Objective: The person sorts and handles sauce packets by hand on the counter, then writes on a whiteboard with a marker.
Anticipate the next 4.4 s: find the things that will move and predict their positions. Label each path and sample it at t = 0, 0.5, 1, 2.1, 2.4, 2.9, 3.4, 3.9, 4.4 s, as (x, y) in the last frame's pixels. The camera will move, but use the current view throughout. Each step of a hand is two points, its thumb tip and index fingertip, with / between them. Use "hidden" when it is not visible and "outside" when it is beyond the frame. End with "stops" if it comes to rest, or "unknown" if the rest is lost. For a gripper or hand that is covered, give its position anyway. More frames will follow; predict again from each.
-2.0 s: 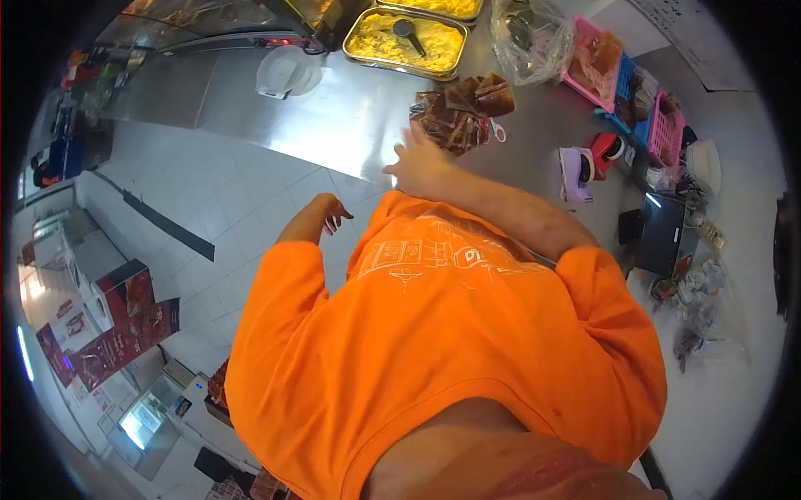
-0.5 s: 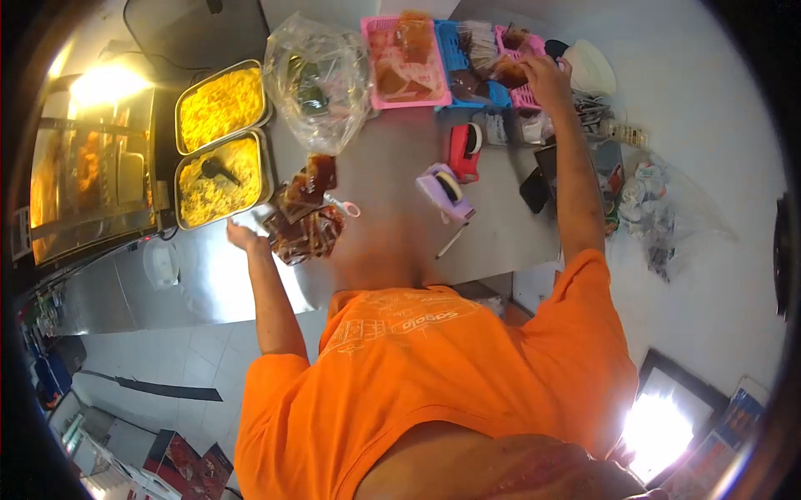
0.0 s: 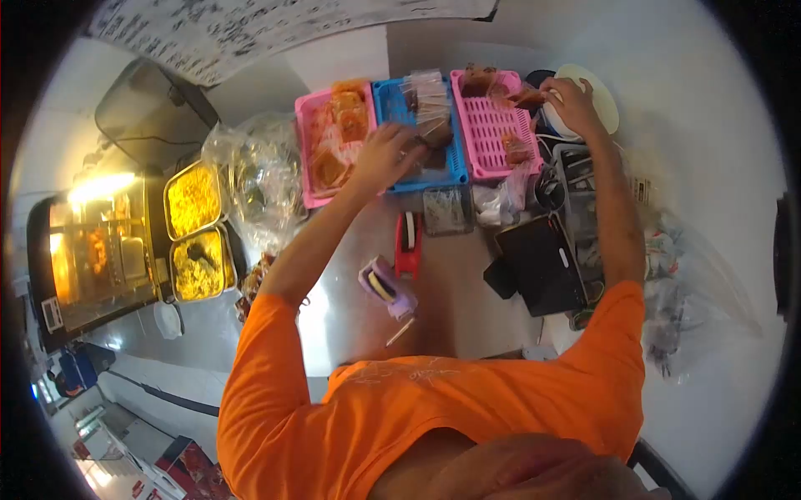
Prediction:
small stack of brown sauce packets: (527, 96) (529, 62) (476, 88) stops
dark sauce packets: (477, 82) (476, 90) (495, 157) (507, 160) (501, 162) (501, 162) (527, 161) stops
small orange sauce packet: (498, 94) (498, 94) (498, 94) (498, 94) (498, 94) (498, 94) (498, 94) (499, 93) (510, 140)
left hand: (421, 153)/(415, 133) (471, 89)/(472, 84) (487, 165)/(486, 158) (499, 160)/(493, 152) (494, 125)/(494, 123) (500, 128)/(501, 122) (522, 160)/(521, 154) (536, 169)/(535, 153) (513, 165)/(513, 149)
right hand: (547, 92)/(546, 90) (548, 60)/(544, 54) (486, 77)/(475, 72) (536, 106)/(538, 104) (541, 97)/(538, 93) (541, 91)/(539, 87) (526, 115)/(522, 113) (498, 113)/(500, 93) (516, 146)/(520, 147)

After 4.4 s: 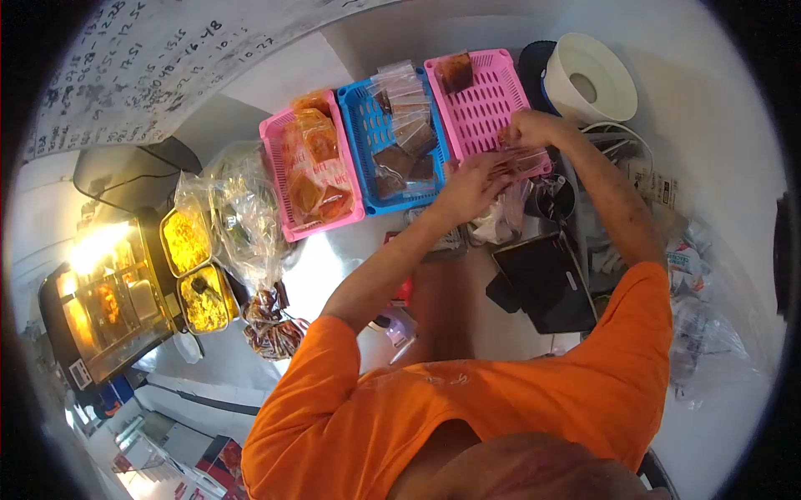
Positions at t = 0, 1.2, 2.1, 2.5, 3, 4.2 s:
dark sauce packets: (521, 164) (495, 161) stops
bunch of amber sauce packets: hidden (267, 301) (266, 307) (253, 341) (252, 334) (259, 356)
left hand: (504, 181)/(504, 159) (275, 402)/(261, 390) (252, 315)/(249, 308) (246, 352)/(243, 350) (252, 362)/(248, 354) (243, 351)/(238, 346)
right hand: (514, 143)/(519, 144) (267, 288)/(265, 270) (280, 308)/(287, 300) (271, 343)/(273, 336) (253, 332)/(253, 329) (262, 354)/(261, 351)

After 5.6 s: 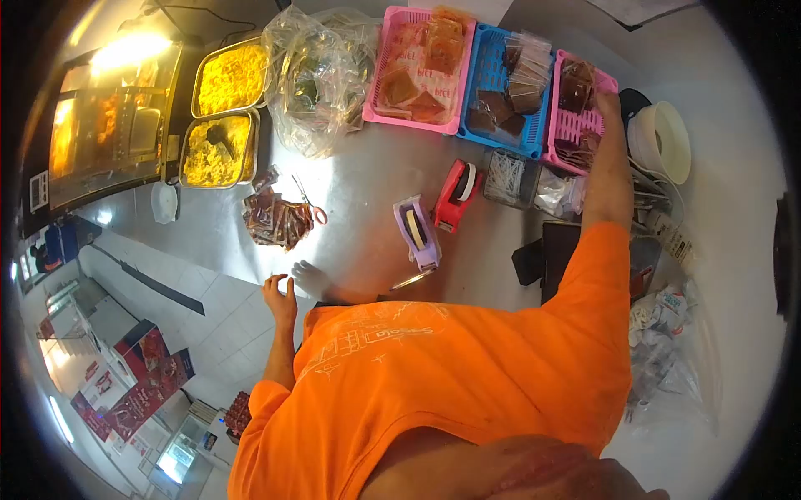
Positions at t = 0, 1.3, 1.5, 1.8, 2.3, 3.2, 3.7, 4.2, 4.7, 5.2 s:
bunch of amber sauce packets: (577, 90) (532, 169) (402, 252) (318, 295) (302, 292) (412, 261) (480, 237) (591, 107) (567, 105) (571, 100)
left hand: (291, 280)/(286, 277) (409, 222)/(410, 189) (354, 249)/(382, 238) (305, 298)/(322, 285) (275, 305)/(293, 303) (399, 253)/(413, 245) (473, 214)/(474, 207) (486, 198)/(485, 165) (396, 219)/(396, 204) (369, 240)/(369, 228)
right hand: (591, 90)/(593, 87) (611, 194)/(626, 187) (458, 284)/(479, 279) (316, 336)/(305, 342) (309, 341)/(294, 343) (438, 295)/(444, 280) (502, 259)/(507, 248) (609, 105)/(613, 109) (580, 103)/(584, 104) (580, 89)/(583, 91)

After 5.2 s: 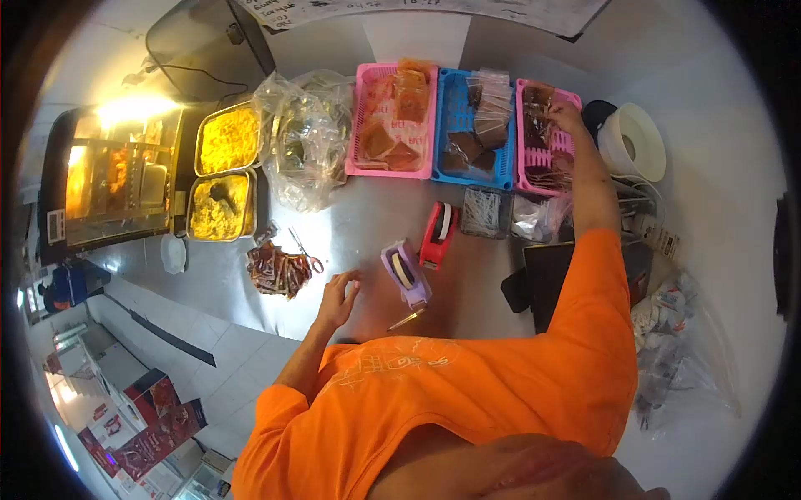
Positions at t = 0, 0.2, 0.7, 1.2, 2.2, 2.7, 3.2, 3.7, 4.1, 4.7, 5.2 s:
bunch of amber sauce packets: (538, 125) (538, 121) (539, 105) (529, 110) (529, 110) (529, 110) (529, 110) hidden hidden hidden hidden
red-brown sauce packet: hidden hidden hidden hidden hidden hidden (222, 300) (246, 280) (516, 174) (527, 132) (431, 189)
left hand: (358, 282)/(358, 272) (348, 291)/(348, 283) (302, 332)/(301, 330) (264, 317)/(258, 313) (258, 284)/(259, 282) (260, 291)/(261, 289) (265, 304)/(256, 296) (244, 288)/(235, 280) (254, 297)/(246, 293) (280, 327)/(269, 322) (257, 288)/(258, 277)
right hand: (544, 112)/(548, 114) (541, 110)/(543, 110) (544, 101)/(545, 95) (314, 255)/(314, 247) (253, 291)/(252, 286) (257, 299)/(256, 294) (261, 285)/(259, 281) (293, 252)/(296, 242) (547, 157)/(551, 150) (536, 104)/(540, 98) (330, 270)/(331, 261)

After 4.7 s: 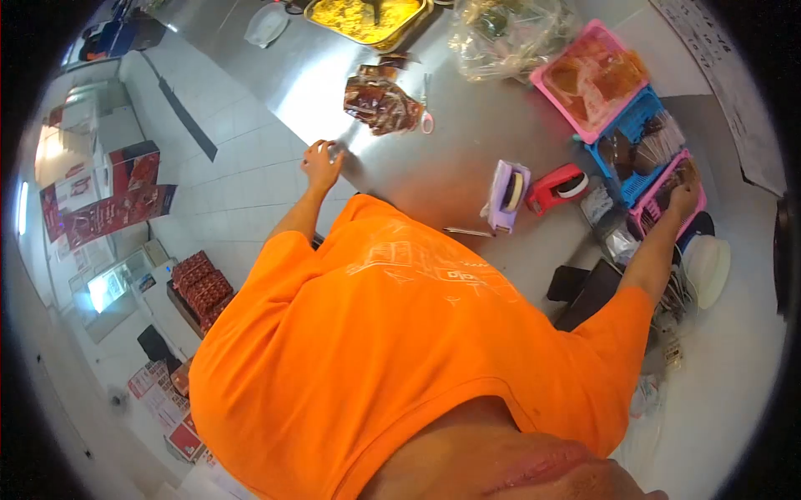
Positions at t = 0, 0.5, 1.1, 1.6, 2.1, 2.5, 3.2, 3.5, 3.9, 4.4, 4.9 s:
red-brown sauce packet: (672, 190) (651, 176) hidden hidden hidden hidden hidden hidden hidden hidden hidden
dark red sauce packet: hidden (346, 97) (271, 98) (277, 95) (285, 86) (291, 91) (287, 90) (282, 91) stops
clear-edged red sauce packets: hidden hidden hidden hidden hidden hidden hidden (346, 101) (339, 89) (316, 91) (304, 105)
left hand: (341, 155)/(332, 143) (348, 104)/(358, 94) (287, 102)/(291, 102) (303, 109)/(299, 98) (297, 97)/(306, 101) (314, 91)/(316, 78) (312, 93)/(310, 83) (324, 100)/(328, 79) (318, 99)/(318, 77) (304, 78)/(338, 81) (300, 84)/(328, 91)
right hand: (688, 179)/(692, 178) (475, 141)/(482, 135) (344, 126)/(352, 120) (344, 92)/(360, 85) (291, 101)/(305, 97) (328, 102)/(335, 98) (325, 89)/(339, 79) (347, 93)/(361, 87) (342, 82)/(350, 77) (315, 86)/(318, 87) (305, 94)/(307, 98)

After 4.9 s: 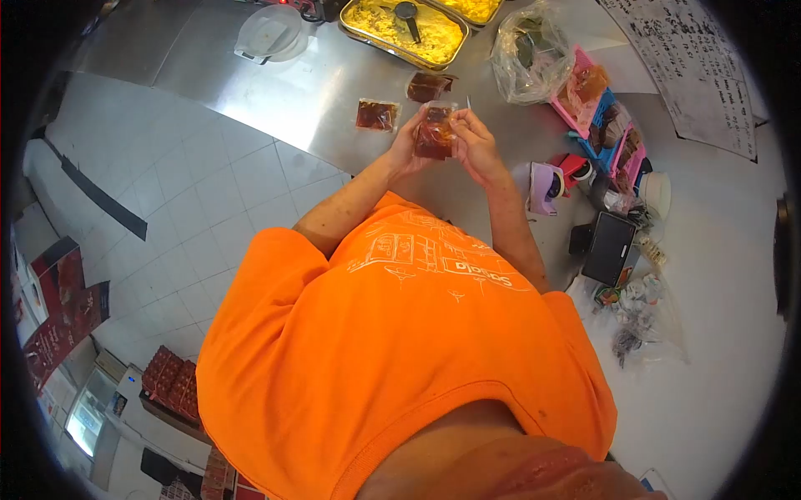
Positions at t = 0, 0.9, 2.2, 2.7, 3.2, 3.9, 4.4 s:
clear-edged red sauce packets: (434, 130) (395, 138) (386, 102) (382, 109) (380, 113) hidden hidden
brown sauce packet: (428, 86) (428, 86) (428, 86) (441, 81) (423, 85) (385, 115) (395, 115)
left hand: (421, 105)/(452, 116) (396, 131)/(393, 126) (375, 96)/(372, 94) (386, 127)/(394, 107) (380, 139)/(370, 93) (373, 137)/(385, 99) (394, 141)/(387, 96)
right hand: (454, 119)/(450, 123) (420, 134)/(420, 133) (407, 103)/(403, 102) (434, 95)/(438, 93) (438, 89)/(437, 90) (396, 125)/(398, 126) (431, 130)/(439, 118)

